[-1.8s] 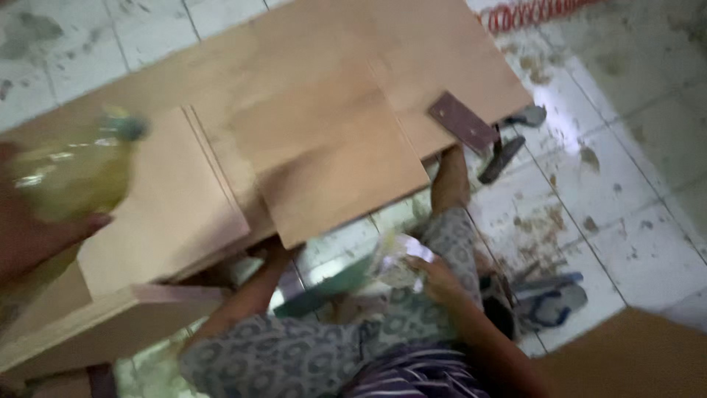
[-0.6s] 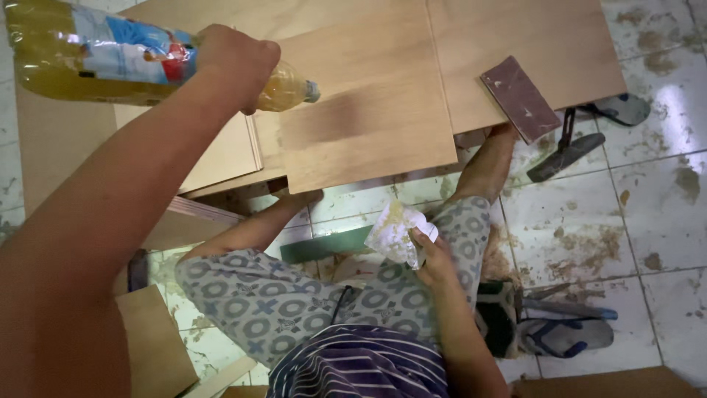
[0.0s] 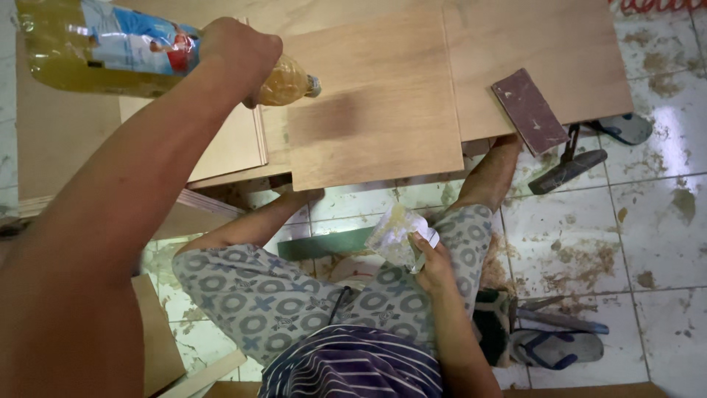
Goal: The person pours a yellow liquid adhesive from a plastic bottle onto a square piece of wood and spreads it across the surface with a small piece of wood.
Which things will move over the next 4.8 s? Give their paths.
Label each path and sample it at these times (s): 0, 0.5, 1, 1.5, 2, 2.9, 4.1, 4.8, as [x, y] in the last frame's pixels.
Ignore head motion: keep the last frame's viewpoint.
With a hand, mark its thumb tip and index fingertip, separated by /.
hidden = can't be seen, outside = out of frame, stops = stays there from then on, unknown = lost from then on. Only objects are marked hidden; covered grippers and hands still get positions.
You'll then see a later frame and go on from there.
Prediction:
plastic bottle of yellow adhesive: [157, 55] [152, 59] [191, 59] [263, 30] [268, 83] [150, 108] [150, 129] [150, 129]
small flat glue spreader: [402, 237] [401, 237] [399, 235] [409, 240] [435, 96] [407, 96] [325, 103] [288, 121]
left hand: [250, 111]/[259, 57] [242, 111]/[249, 59] [266, 96]/[279, 55] [325, 70]/[338, 14] [311, 104]/[304, 57] [162, 83]/[83, 106] [217, 162]/[190, 170] [295, 179]/[320, 195]
right hand: [415, 236]/[414, 233] [415, 236]/[413, 230] [414, 236]/[412, 230] [423, 237]/[422, 234] [447, 92]/[455, 93] [394, 87]/[416, 105] [338, 107]/[325, 100] [278, 137]/[289, 126]

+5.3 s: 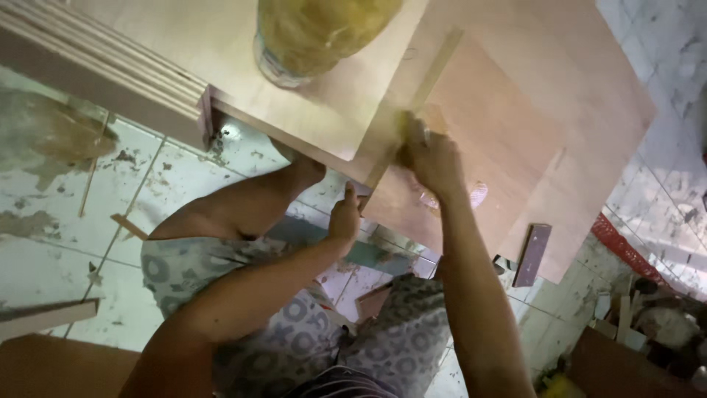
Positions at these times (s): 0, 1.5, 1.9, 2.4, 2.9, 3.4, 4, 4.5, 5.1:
small flat glue spreader: [413, 133] [424, 160] [452, 112] [403, 188] [430, 152] [367, 235] [418, 153] [427, 133] [385, 244]
left hand: [352, 183]/[371, 205] [343, 173]/[373, 203] [340, 172]/[376, 192] [338, 168]/[374, 193] [344, 166]/[367, 192] [346, 171]/[372, 183] [343, 180]/[355, 182] [348, 173]/[368, 183] [350, 177]/[362, 178]
right hand: [423, 127]/[419, 149] [420, 184]/[414, 156] [462, 133]/[450, 107] [420, 215]/[405, 180] [434, 176]/[427, 148] [374, 252]/[362, 232] [430, 180]/[418, 154] [441, 156]/[425, 131] [397, 266]/[381, 236]

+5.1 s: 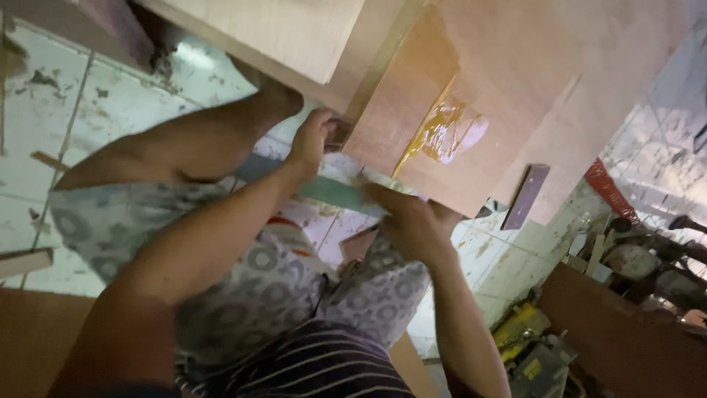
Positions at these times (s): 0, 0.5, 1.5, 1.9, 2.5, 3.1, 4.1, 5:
small flat glue spreader: [370, 192] [459, 90] [392, 201] [487, 87] [488, 83] [411, 197] [516, 82] [520, 93]
square plywood piece: [458, 88] [459, 80] [445, 95] [451, 97] [450, 100] [449, 101] [435, 95] [430, 98]
left hand: [331, 112]/[345, 114] [326, 108]/[354, 127] [326, 116]/[341, 121] [316, 108]/[329, 115] [317, 114]/[325, 129] [325, 112]/[354, 129] [297, 94]/[323, 109] [293, 96]/[326, 104]
right hand: [382, 216]/[365, 184] [463, 120]/[461, 91] [406, 225]/[388, 196] [486, 112]/[489, 87] [510, 115]/[494, 76] [434, 235]/[412, 201] [526, 112]/[520, 73] [532, 139]/[525, 93]

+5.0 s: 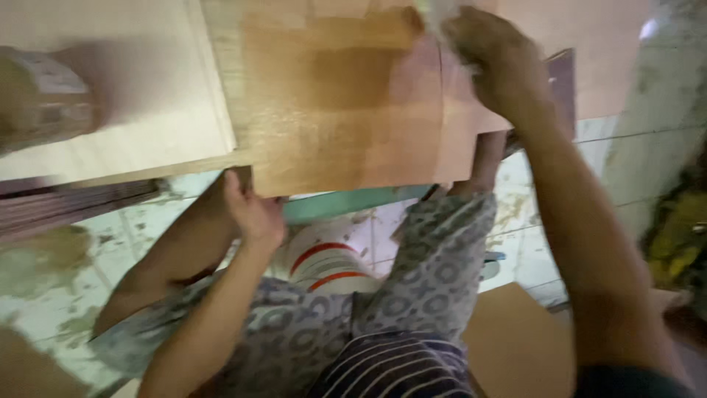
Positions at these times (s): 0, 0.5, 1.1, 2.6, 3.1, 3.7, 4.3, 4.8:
small flat glue spreader: [444, 24] [481, 17] [498, 85] [471, 205] [454, 98] [468, 77] [469, 175] [455, 27]
square plywood piece: [359, 88] [378, 90] [368, 89] [363, 111] [378, 86] [373, 93] [372, 97] [379, 78]
left hand: [230, 175]/[265, 159] [252, 177]/[287, 170] [239, 170]/[287, 167] [245, 172]/[287, 167] [245, 173]/[284, 180] [248, 170]/[289, 183] [241, 163]/[281, 157] [250, 168]/[294, 165]
right hand: [493, 62]/[449, 22] [541, 30]/[492, 3] [550, 109]/[532, 94] [513, 223]/[470, 201] [484, 137]/[462, 127] [504, 98]/[465, 66] [490, 197]/[478, 177] [495, 47]/[460, 16]

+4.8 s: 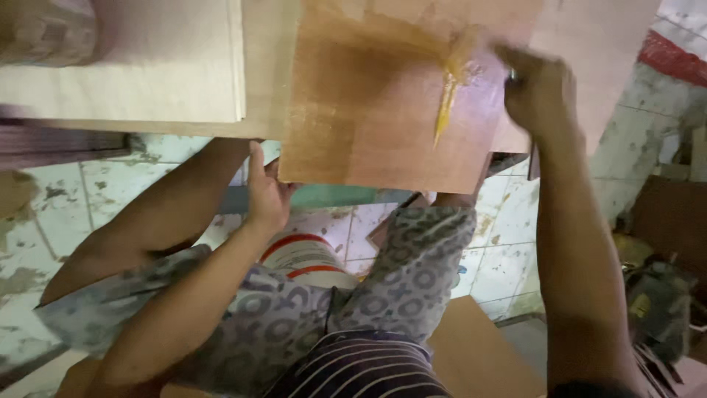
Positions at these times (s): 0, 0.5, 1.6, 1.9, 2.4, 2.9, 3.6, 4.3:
small flat glue spreader: [486, 50] [448, 115] [381, 130] [431, 96] [491, 165] [313, 145] [438, 94] [424, 154]
left hand: [253, 147]/[299, 153] [247, 144]/[295, 151] [258, 153]/[302, 167] [260, 145]/[305, 154] [260, 148]/[308, 156] [240, 144]/[301, 149] [224, 161]/[302, 153] [281, 193]/[333, 186]
right hand: [520, 77]/[494, 41] [466, 145]/[443, 114] [419, 161]/[394, 135] [450, 119]/[429, 88] [470, 170]/[480, 182] [307, 194]/[314, 199] [426, 116]/[439, 92] [423, 191]/[431, 159]

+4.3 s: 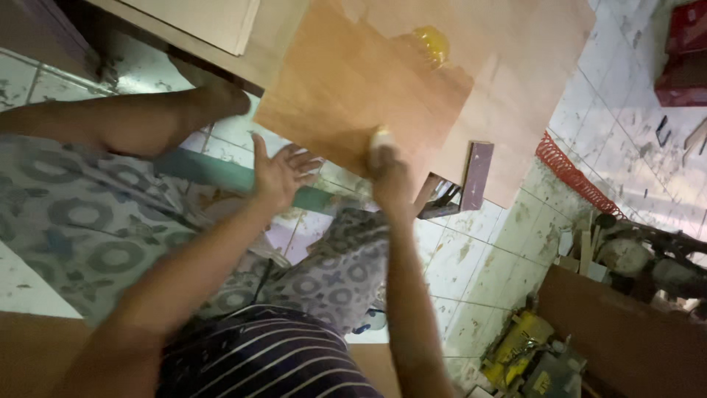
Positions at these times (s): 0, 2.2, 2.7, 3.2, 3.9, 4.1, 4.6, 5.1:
small flat glue spreader: [381, 147] [361, 221] [385, 216] [405, 212] [438, 188] [414, 120] [302, 150] [320, 65]
square plywood piece: [370, 88] hidden [353, 110] [348, 98] [369, 91] [372, 90] [365, 92] [364, 78]
right hand: [375, 178]/[385, 154] [376, 232]/[371, 218] unknown

